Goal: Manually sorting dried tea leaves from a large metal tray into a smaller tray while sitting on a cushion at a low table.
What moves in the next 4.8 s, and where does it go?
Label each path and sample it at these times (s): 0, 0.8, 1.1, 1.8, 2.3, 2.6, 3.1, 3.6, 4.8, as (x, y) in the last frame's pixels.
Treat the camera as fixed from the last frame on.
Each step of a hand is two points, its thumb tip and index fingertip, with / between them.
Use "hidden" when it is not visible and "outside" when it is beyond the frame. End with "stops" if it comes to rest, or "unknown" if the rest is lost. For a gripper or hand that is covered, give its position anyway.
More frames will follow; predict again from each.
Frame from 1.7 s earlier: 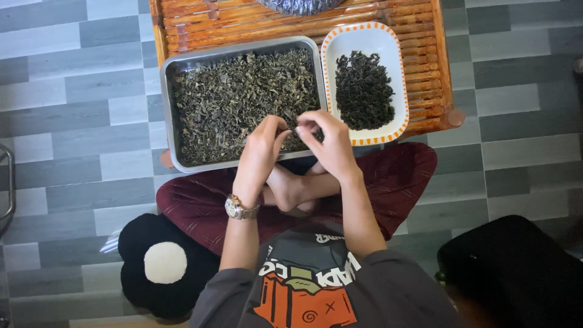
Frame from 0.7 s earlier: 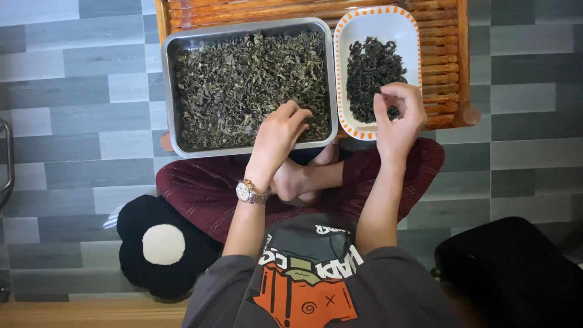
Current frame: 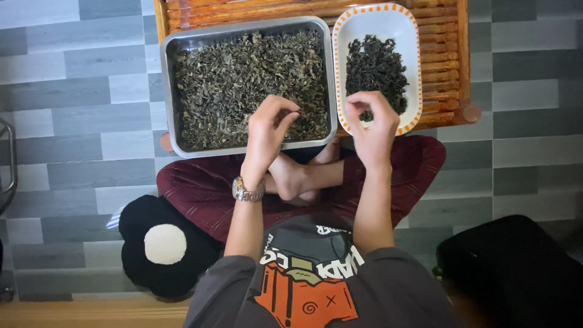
left hand: (300, 113)/(299, 109) (286, 109)/(294, 105) (294, 117)/(295, 114) (305, 130)/(297, 127) (301, 126)/(297, 123) (300, 116)/(301, 114) (301, 119)/(303, 116) (303, 117)/(304, 115) (209, 106)/(201, 102)
right hand: (346, 102)/(348, 101) (308, 109)/(309, 111) (307, 116)/(309, 113) (341, 102)/(340, 101) (340, 104)/(340, 102) (331, 106)/(332, 104) (303, 117)/(299, 113) (308, 115)/(308, 114) (356, 95)/(356, 91)

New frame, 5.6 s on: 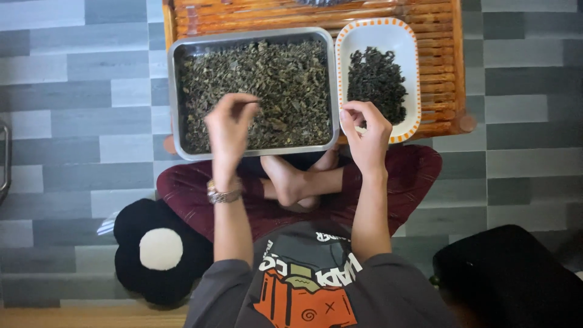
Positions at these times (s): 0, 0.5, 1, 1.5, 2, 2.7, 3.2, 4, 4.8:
dark dried tea leaf: (260, 103) (302, 117) (322, 127) (329, 127) (333, 125) (315, 125) (332, 122) hidden hidden
left hand: (255, 105)/(255, 99) (301, 119)/(304, 112) (322, 131)/(320, 123) (326, 130)/(327, 123) (329, 125)/(328, 118) (313, 128)/(313, 122) (329, 126)/(333, 121) (328, 172)/(325, 171) (313, 162)/(298, 174)
right hand: (342, 110)/(343, 107) (319, 126)/(320, 121) (327, 126)/(323, 120) (333, 128)/(333, 125) (338, 127)/(340, 125) (319, 126)/(320, 124) (336, 124)/(338, 120) (313, 172)/(314, 171) (302, 169)/(307, 169)

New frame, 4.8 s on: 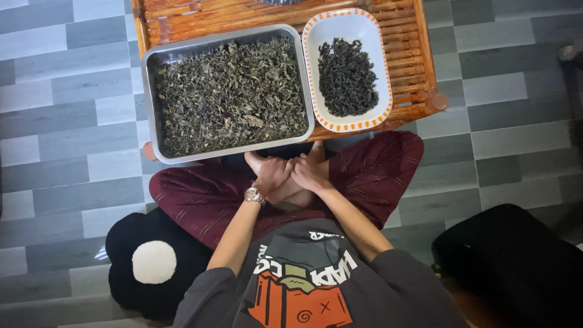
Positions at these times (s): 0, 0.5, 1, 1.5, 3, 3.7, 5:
left hand: (296, 160)/(285, 174) (297, 164)/(286, 177) (298, 162)/(289, 173) (291, 166)/(288, 169) (205, 118)/(201, 113) (198, 113)/(195, 108) (266, 109)/(266, 95)
right hand: (289, 170)/(294, 169) (288, 173)/(293, 170) (291, 170)/(296, 171) (293, 166)/(291, 159) (277, 187)/(274, 185) (280, 182)/(277, 181) (277, 102)/(271, 98)

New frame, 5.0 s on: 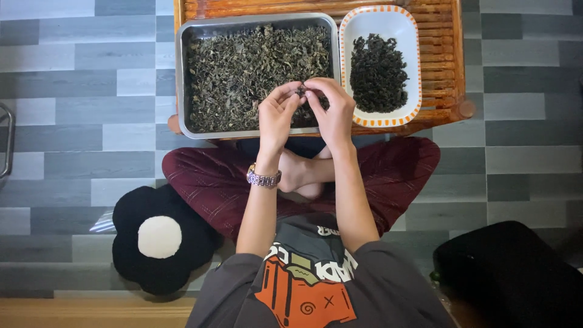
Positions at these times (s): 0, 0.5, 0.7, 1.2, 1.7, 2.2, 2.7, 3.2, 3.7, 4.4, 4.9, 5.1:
dark dried tea leaf: (302, 90) (303, 92) (305, 93) (363, 85) (383, 89) (380, 88) hidden hidden hidden hidden hidden hidden
dark dried tea leaf: hidden hidden hidden hidden hidden hidden hidden hidden hidden (285, 77) (304, 90) (308, 93)
left hand: (296, 95)/(298, 81) (297, 96)/(299, 83) (300, 96)/(301, 84) (356, 89)/(360, 80) (378, 91)/(377, 86) (375, 92)/(371, 89) (367, 89)/(365, 93) (238, 63)/(234, 60) (243, 59)/(243, 60) (274, 74)/(277, 71) (296, 86)/(296, 84) (303, 92)/(302, 88)
right hand: (310, 88)/(305, 83) (311, 92)/(310, 83) (310, 94)/(312, 84) (365, 88)/(368, 83) (386, 92)/(390, 87) (387, 89)/(389, 85) (383, 88)/(381, 85) (340, 88)/(337, 89) (340, 92)/(336, 93) (332, 96)/(330, 94) (306, 98)/(313, 89) (306, 96)/(311, 89)

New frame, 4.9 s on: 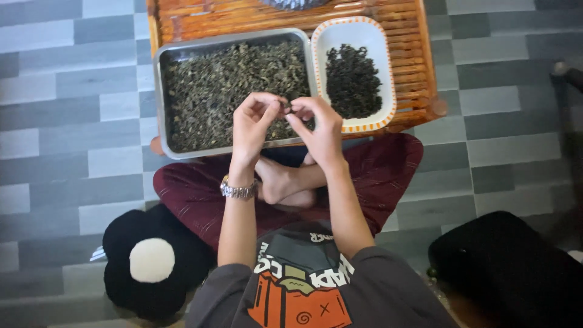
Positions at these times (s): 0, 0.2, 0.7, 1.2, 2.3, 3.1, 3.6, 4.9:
dark dried tea leaf: (285, 106) (289, 107) (293, 110) (297, 112) hidden hidden hidden hidden
left hand: (276, 102)/(277, 100) (284, 107)/(283, 104) (290, 112)/(288, 108) (293, 115)/(293, 106) (316, 176)/(309, 167) (310, 166)/(299, 172) (303, 176)/(296, 181) (293, 197)/(290, 183)
right hand: (287, 113)/(293, 104) (287, 111)/(291, 104) (296, 112)/(296, 108) (301, 115)/(300, 111) (356, 91)/(362, 85) (301, 160)/(308, 160) (300, 170)/(308, 175) (300, 176)/(304, 178)

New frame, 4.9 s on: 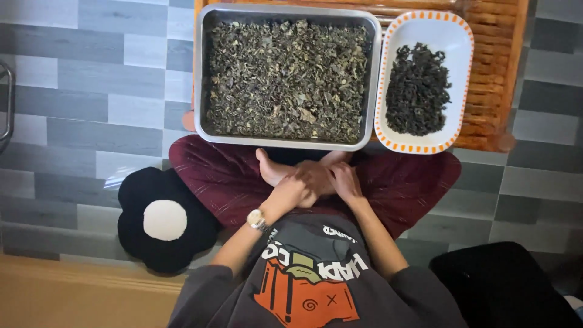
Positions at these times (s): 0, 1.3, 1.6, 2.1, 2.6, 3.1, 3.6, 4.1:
dark dried tea leaf: hidden hidden hidden hidden hidden hidden (290, 107) (319, 116)
left hand: (314, 192)/(314, 176) (257, 93)/(252, 87) (251, 91)/(249, 94) (269, 96)/(266, 88) (264, 98)/(264, 87) (261, 91)/(262, 89) (284, 104)/(285, 103) (316, 113)/(317, 113)
right hand: (324, 169)/(327, 170) (296, 184)/(296, 180) (316, 148)/(317, 143) (316, 126)/(317, 121) (331, 130)/(332, 125) (340, 130)/(340, 125) (304, 114)/(305, 109) (322, 114)/(323, 116)

